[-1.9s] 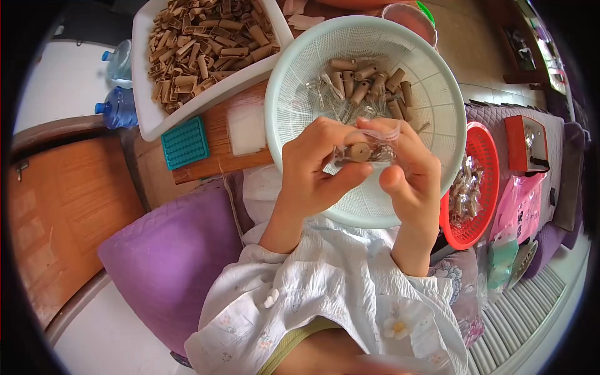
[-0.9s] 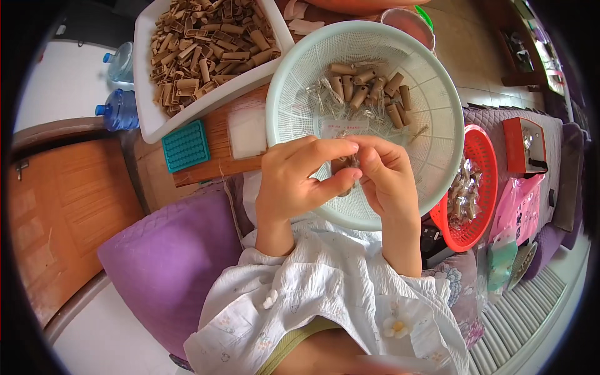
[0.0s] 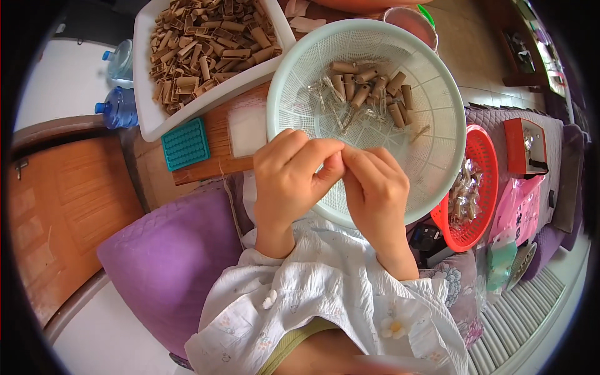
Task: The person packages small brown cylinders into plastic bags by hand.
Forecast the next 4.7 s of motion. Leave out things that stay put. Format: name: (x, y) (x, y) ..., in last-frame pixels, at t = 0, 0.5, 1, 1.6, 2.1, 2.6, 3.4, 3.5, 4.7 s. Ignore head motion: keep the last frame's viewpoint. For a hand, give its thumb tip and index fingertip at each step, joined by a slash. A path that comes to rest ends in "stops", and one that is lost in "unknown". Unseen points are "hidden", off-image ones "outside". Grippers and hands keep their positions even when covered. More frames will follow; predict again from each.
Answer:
clear plastic bag with brown cylinder and metal pins: (340, 172) (337, 174) (337, 178) (337, 184) (368, 174) (366, 185) (388, 190) (383, 191) (475, 251)
left hand: (332, 148)/(338, 144) (316, 165)/(318, 154) (337, 154)/(349, 146) (262, 108)/(269, 106) (283, 119)/(302, 117) (364, 156)/(363, 159) (329, 172)/(348, 143) (322, 177)/(353, 147) (364, 210)/(356, 201)
right hand: (343, 163)/(342, 150) (345, 168)/(341, 155) (351, 165)/(351, 154) (343, 176)/(344, 167) (378, 165)/(381, 155) (373, 161)/(370, 153) (436, 176)/(410, 182) (423, 182)/(404, 184) (502, 265)/(495, 265)

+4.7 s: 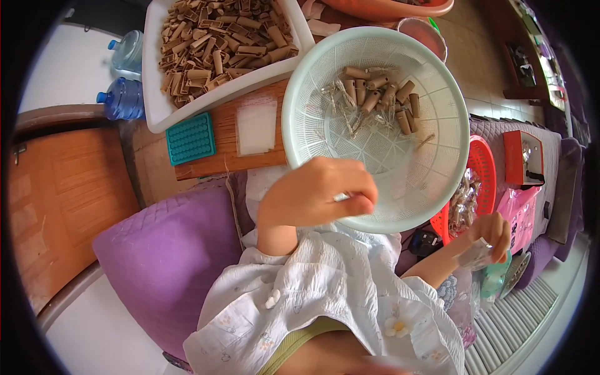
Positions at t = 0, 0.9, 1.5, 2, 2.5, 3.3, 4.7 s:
brown cylinder: (414, 105) (413, 102) (409, 101) (434, 130) (425, 128) (410, 103) (402, 124)
brown cylinder: (403, 123) (403, 123) (405, 128) hidden hidden (362, 164) (362, 164)
bundle of metal pins: hidden hidden (391, 132) (398, 165) (379, 162) (355, 145) (366, 162)
left hand: (374, 211)/(365, 202) (354, 170)/(348, 161) (399, 182)/(390, 143) (392, 192)/(387, 159) (388, 167)/(378, 158) (361, 137)/(358, 143) (367, 157)/(365, 154)
right hand: (500, 267)/(493, 267) (413, 107)/(424, 99) (418, 97)/(408, 80) (453, 124)/(419, 91) (441, 136)/(407, 100) (373, 160)/(374, 117) (408, 161)/(377, 121)

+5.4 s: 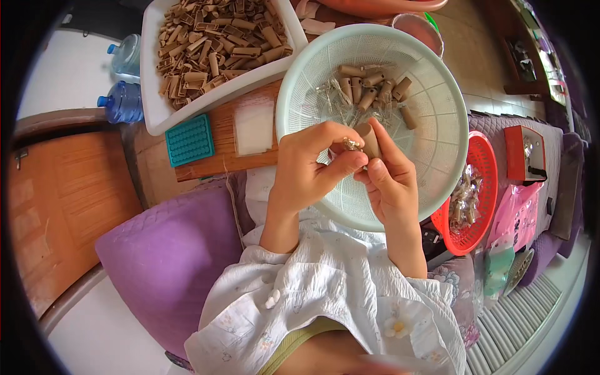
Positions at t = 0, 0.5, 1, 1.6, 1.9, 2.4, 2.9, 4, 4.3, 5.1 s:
brown cylinder: (368, 142) (373, 151) (385, 142) (383, 142) (388, 141) (382, 139) (394, 139) (375, 160) (372, 161) (368, 146)
bundle of metal pins: (354, 147) (359, 163) (374, 155) (363, 153) (366, 149) (350, 148) (365, 147) (344, 166) (351, 170) (341, 155)
small clear plastic bag: hidden hidden (256, 122) (251, 122) (244, 124) (294, 127) (336, 158) (344, 161) (354, 161) (356, 144)
left hand: (366, 158)/(354, 143) (262, 119)/(247, 102) (248, 123)/(235, 120) (251, 125)/(233, 117) (243, 123)/(239, 123) (290, 148)/(280, 133) (340, 181)/(331, 149) (359, 178)/(356, 138) (364, 182)/(360, 141) (370, 168)/(363, 136)
right hand: (373, 159)/(369, 122) (379, 168)/(366, 135) (392, 156)/(379, 127) (388, 156)/(379, 127) (393, 154)/(386, 125) (382, 156)/(393, 120) (394, 155)/(408, 131) (384, 164)/(388, 151) (381, 159)/(386, 153) (370, 155)/(382, 136)

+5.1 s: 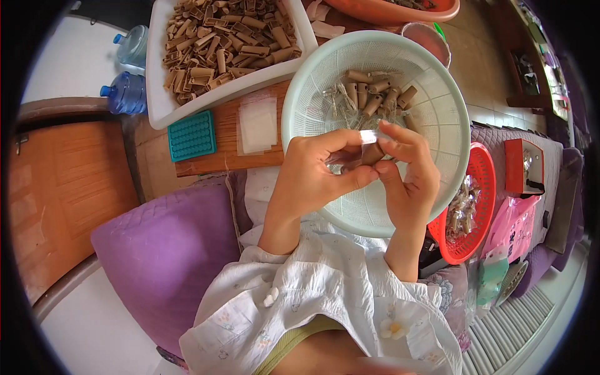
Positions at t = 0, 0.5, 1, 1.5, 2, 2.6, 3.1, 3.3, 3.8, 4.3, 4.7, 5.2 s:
brown cylinder: (372, 153) (366, 159) (359, 166) (359, 177) hidden hidden (372, 174) (369, 182) (380, 208) (380, 198) (368, 168) hidden
bundle of metal pins: (345, 160) (339, 157) (379, 155) (368, 166) hidden hidden (389, 177) (386, 184) (400, 199) (394, 211) (396, 222) (379, 206)
small clear plastic bag: (361, 150) (352, 153) (359, 160) (362, 170) (357, 167) (361, 166) (378, 174) (374, 182) (389, 204) (387, 202) (379, 206) (366, 201)
left hand: (372, 175)/(368, 142) (370, 166)/(366, 143) (369, 168)/(364, 133) (350, 149)/(354, 133) (346, 139)/(358, 130) (317, 123)/(319, 117) (303, 126)/(310, 123) (344, 160)/(353, 155) (373, 164)/(372, 161) (377, 191)/(381, 174) (372, 205)/(367, 192) (301, 251)/(338, 170)
right hand: (373, 162)/(387, 143) (352, 175)/(364, 157) (379, 161)/(362, 143) (371, 157)/(364, 137) (360, 164)/(360, 138) (370, 168)/(365, 157) (400, 165)/(387, 155) (402, 178)/(386, 165) (423, 173)/(410, 179) (437, 223)/(411, 217) (410, 239)/(385, 165) (353, 219)/(345, 177)

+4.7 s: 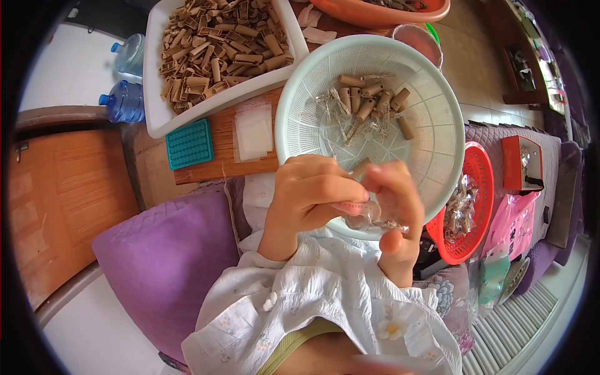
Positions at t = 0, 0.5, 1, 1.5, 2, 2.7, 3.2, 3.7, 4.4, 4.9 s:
brown cylinder: hidden hidden (359, 168) (359, 168) (362, 166) (373, 136) (409, 153) (391, 146) (421, 161) (392, 149)
bundle of metal pins: (389, 225) (372, 210) hidden hidden hidden hidden hidden hidden hidden hidden
small clear plastic bag: (371, 210) (359, 205) (470, 173) hidden hidden hidden hidden hidden hidden hidden
bundle of metal pins: (332, 172) (332, 172) (332, 172) (332, 172) (332, 172) (385, 183) (392, 204) (380, 193) (394, 157) hidden
small clear plastic bag: hidden hidden hidden (252, 130) (247, 132) (270, 169) (390, 217) (368, 199) (339, 124) (358, 147)
left hand: (365, 209)/(360, 196) (295, 255)/(331, 176) (280, 162)/(290, 135) (250, 132)/(229, 128) (238, 131)/(231, 130) (256, 156)/(259, 149) (370, 211)/(380, 183) (358, 190)/(354, 178) (329, 147)/(305, 120) (346, 162)/(332, 137)
right hand: (402, 241)/(377, 169) (346, 223)/(338, 182) (483, 175)/(480, 158) (435, 176)/(442, 152) (356, 188)/(357, 170) (382, 157)/(384, 153) (405, 176)/(398, 146) (390, 173)/(392, 135) (422, 174)/(439, 148) (404, 159)/(414, 141)

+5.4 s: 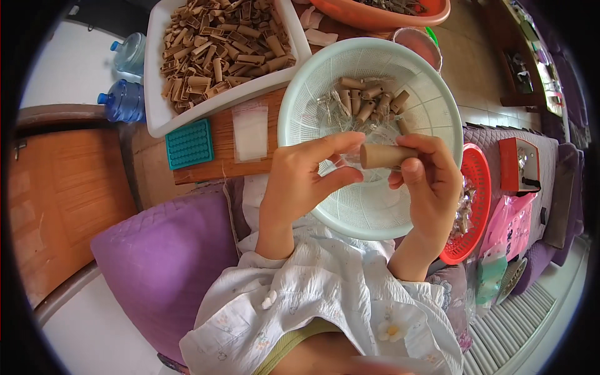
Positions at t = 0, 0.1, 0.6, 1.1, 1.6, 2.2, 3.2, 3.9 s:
brown cylinder: (387, 157) (386, 160) (384, 170) (372, 173) (350, 149) (359, 163) (384, 184) (378, 181)
bundle of metal pins: hidden hidden hidden hidden hidden (381, 163) (396, 203) hidden
small clear plastic bag: (351, 156) (354, 161) (369, 165) (369, 171) (361, 145) (370, 158) (386, 192) (383, 191)
left hand: (358, 175)/(356, 136) (364, 181)/(364, 139) (369, 188)/(367, 148) (370, 188)/(366, 157) (358, 164)/(347, 132) (364, 175)/(348, 141) (373, 201)/(355, 180) (370, 211)/(356, 186)
right hand: (403, 156)/(401, 141) (403, 158)/(399, 145) (402, 166)/(403, 163) (380, 178)/(389, 160) (362, 176)/(366, 151) (350, 179)/(369, 139) (364, 192)/(372, 168) (349, 190)/(372, 155)

